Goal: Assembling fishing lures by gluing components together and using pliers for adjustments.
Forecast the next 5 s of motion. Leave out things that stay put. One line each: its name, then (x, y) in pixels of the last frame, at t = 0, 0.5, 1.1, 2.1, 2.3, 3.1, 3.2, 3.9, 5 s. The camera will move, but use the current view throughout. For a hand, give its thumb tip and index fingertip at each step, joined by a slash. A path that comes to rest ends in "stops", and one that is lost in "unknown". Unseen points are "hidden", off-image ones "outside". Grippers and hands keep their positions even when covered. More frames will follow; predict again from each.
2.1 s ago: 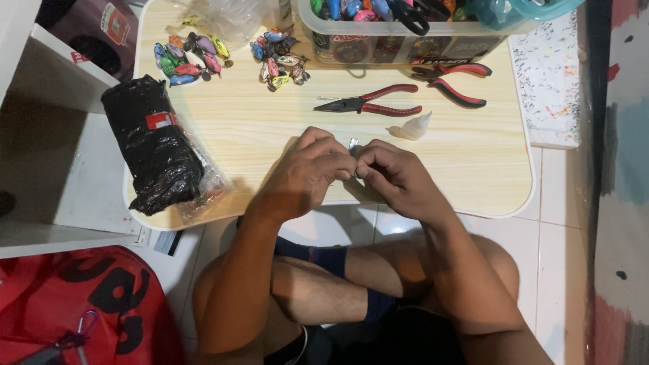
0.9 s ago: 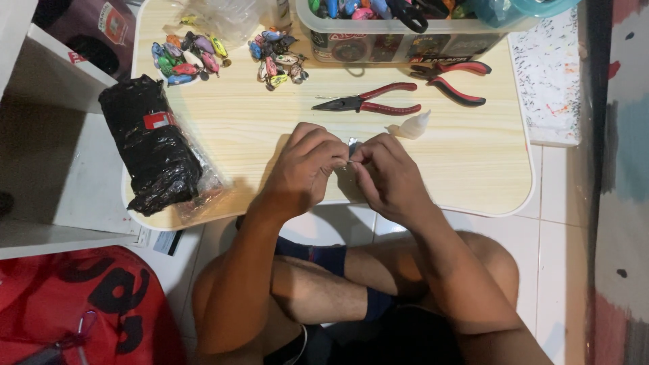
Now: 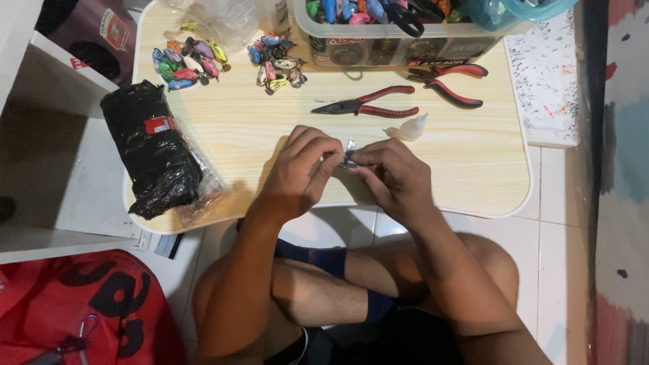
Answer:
small silver metal strip: (350, 153) (350, 150) (350, 148) (349, 151) (349, 155) (354, 146) (354, 145) (355, 146) (363, 151)
fishing hook with spinner blade: (340, 163) hidden hidden (291, 125) stops
fishing hook with spinner blade: hidden hidden hidden (304, 158) (304, 158) hidden hidden hidden (354, 152)
left hand: (340, 154)/(343, 155) (343, 158)/(349, 159) (347, 161)/(351, 162) (281, 123)/(283, 126) (279, 123)/(277, 119) (350, 149)/(345, 155) (353, 150)/(350, 157) (348, 148)/(343, 158) (351, 158)/(357, 147)
right hand: (355, 165)/(354, 159) (354, 169)/(356, 165) (357, 163)/(358, 169) (356, 157)/(355, 143) (354, 159)/(354, 146) (346, 185)/(359, 169) (349, 180)/(359, 167) (342, 183)/(356, 173) (370, 156)/(367, 172)

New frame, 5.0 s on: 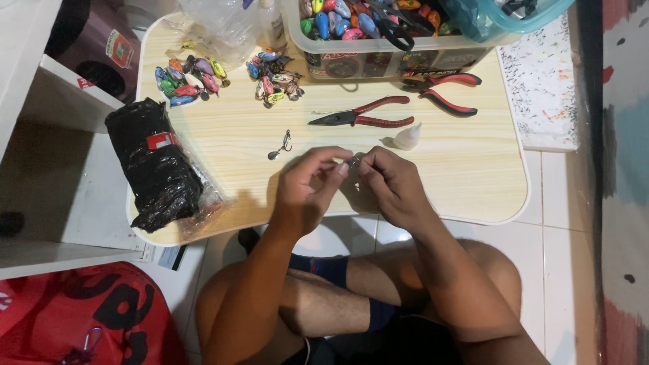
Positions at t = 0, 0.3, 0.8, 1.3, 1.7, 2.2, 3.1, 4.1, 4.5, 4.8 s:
fishing hook with spinner blade: (347, 162) (352, 160) (338, 152) (336, 151) (350, 172) (347, 163) stops
left hand: (344, 168)/(349, 157) (346, 168)/(347, 162) (325, 156)/(326, 150) (326, 156)/(320, 150) (350, 179)/(348, 171) (343, 165)/(346, 160) (344, 168)/(346, 158) (343, 161)/(348, 161) (341, 161)/(346, 158) (341, 159)/(345, 154)
right hand: (363, 166)/(361, 181) (382, 154)/(366, 155) (348, 174)/(352, 143) (350, 174)/(351, 159) (364, 157)/(365, 153) (353, 165)/(354, 158) (352, 168)/(354, 158) (354, 174)/(355, 163) stops

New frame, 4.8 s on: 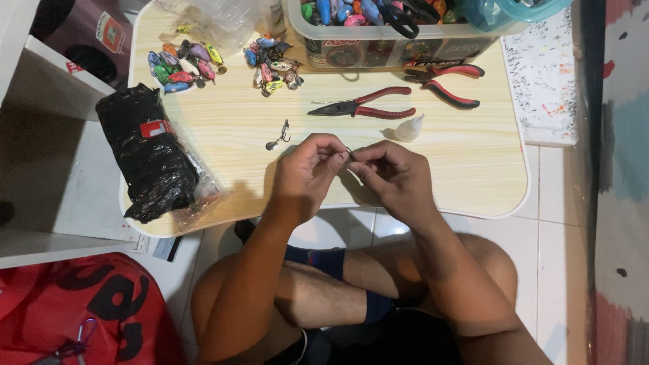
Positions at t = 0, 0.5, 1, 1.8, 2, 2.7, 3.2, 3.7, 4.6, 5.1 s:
small silver metal strip: (351, 155) (353, 158) (355, 160) (357, 150) (357, 153) (364, 152) (357, 156) (364, 157) (360, 168) (359, 173)
fishing hook with spinner blade: (348, 153) (349, 156) (352, 157) (354, 150) (354, 153) (362, 148) (355, 152) (359, 156) (358, 163) (357, 165)
left hand: (343, 154)/(348, 148) (344, 159)/(347, 156) (346, 162)/(352, 160) (354, 162)/(350, 158) (352, 160)/(356, 165) (360, 166)/(356, 174) (344, 157)/(354, 142) (350, 161)/(354, 158) (352, 163)/(351, 162) (349, 163)/(348, 163)
right hand: (351, 169)/(355, 158) (360, 159)/(355, 161) (357, 170)/(360, 168) (363, 155)/(362, 156) (362, 155)/(361, 155) (371, 150)/(368, 155) (367, 156)/(368, 161) (366, 163)/(365, 157) (363, 168)/(364, 173) (358, 170)/(362, 174)

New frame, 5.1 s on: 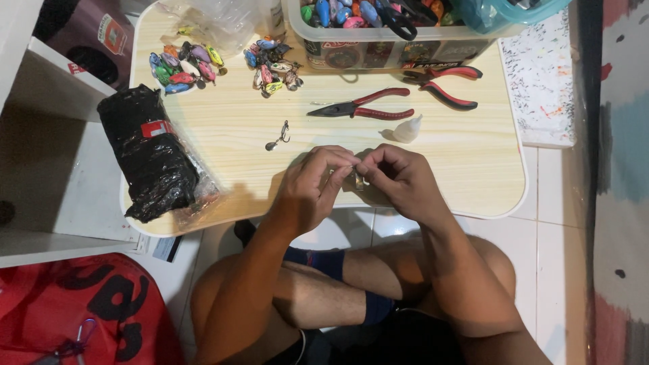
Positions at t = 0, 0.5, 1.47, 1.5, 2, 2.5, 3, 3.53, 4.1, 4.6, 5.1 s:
small white glue bottle: (408, 130) (408, 130) (427, 121) (427, 121) (416, 130) (387, 156) (379, 160) stops
small silver metal strip: (358, 175) (356, 169) (353, 163) (353, 163) (350, 160) stops
fishing hook with spinner blade: (356, 167) (356, 160) (350, 152) (349, 152) (347, 149) stops
left hand: (348, 165)/(348, 165) (344, 160)/(345, 159) (336, 153)/(337, 154) stops
right hand: (357, 173)/(361, 176) (367, 174)/(364, 175) (409, 138)/(419, 129) (411, 139)/(420, 133) (413, 138)/(435, 117) (388, 167)/(398, 148) (380, 168)/(386, 147) stops

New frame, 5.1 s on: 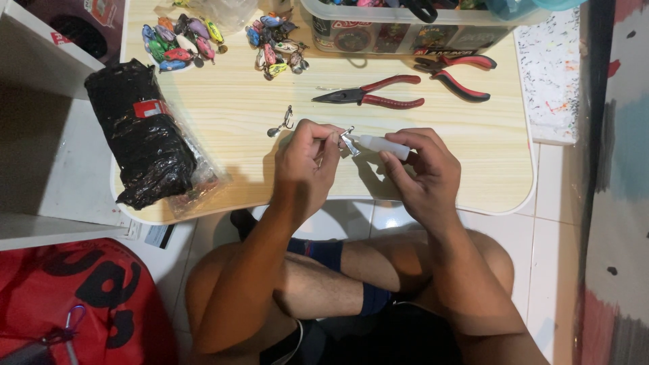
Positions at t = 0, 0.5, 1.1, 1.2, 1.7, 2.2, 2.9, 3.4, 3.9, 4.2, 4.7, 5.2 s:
small white glue bottle: (382, 147) (382, 146) (381, 146) (381, 146) (382, 146) (389, 145) (396, 140) (441, 106) (450, 94) (442, 92) (442, 90) (447, 88)
right hand: (383, 152)/(391, 134) (382, 152)/(390, 134) (382, 151)/(388, 135) (382, 152)/(388, 134) (383, 152)/(388, 134) (388, 150)/(395, 132) (394, 151)/(408, 134) (431, 115)/(456, 77) (441, 102)/(459, 85) (431, 100)/(446, 86) (431, 102)/(446, 87) (436, 104)/(466, 80)

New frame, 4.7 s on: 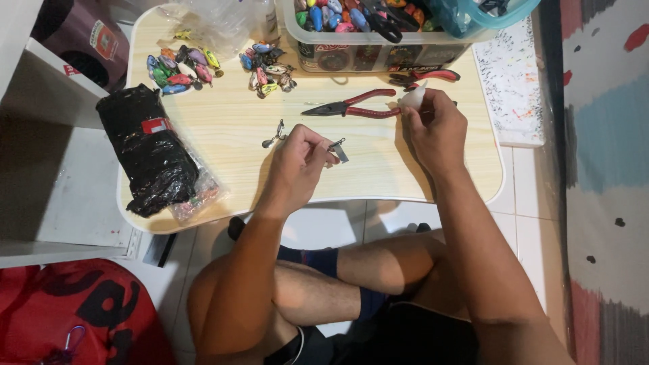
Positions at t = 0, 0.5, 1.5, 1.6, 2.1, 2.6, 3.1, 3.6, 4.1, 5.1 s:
fishing hook with spinner blade: (336, 144) (338, 144) (335, 146) (336, 150) (346, 155) (345, 152) (342, 149) (342, 153) stops
left hand: (324, 145)/(326, 148) (325, 146)/(327, 147) (330, 148)/(331, 149) (335, 151)/(334, 151) (346, 159)/(341, 163) (341, 154)/(341, 160) (337, 153)/(338, 153) stops
right hand: (404, 109)/(416, 96) (409, 111)/(432, 90) (349, 153)/(346, 152) (351, 152)/(347, 149) (352, 150)/(352, 149) (354, 147)/(353, 143) (350, 154)/(350, 147) (348, 156)/(348, 152) (352, 155)/(353, 150) (352, 154)/(354, 157)

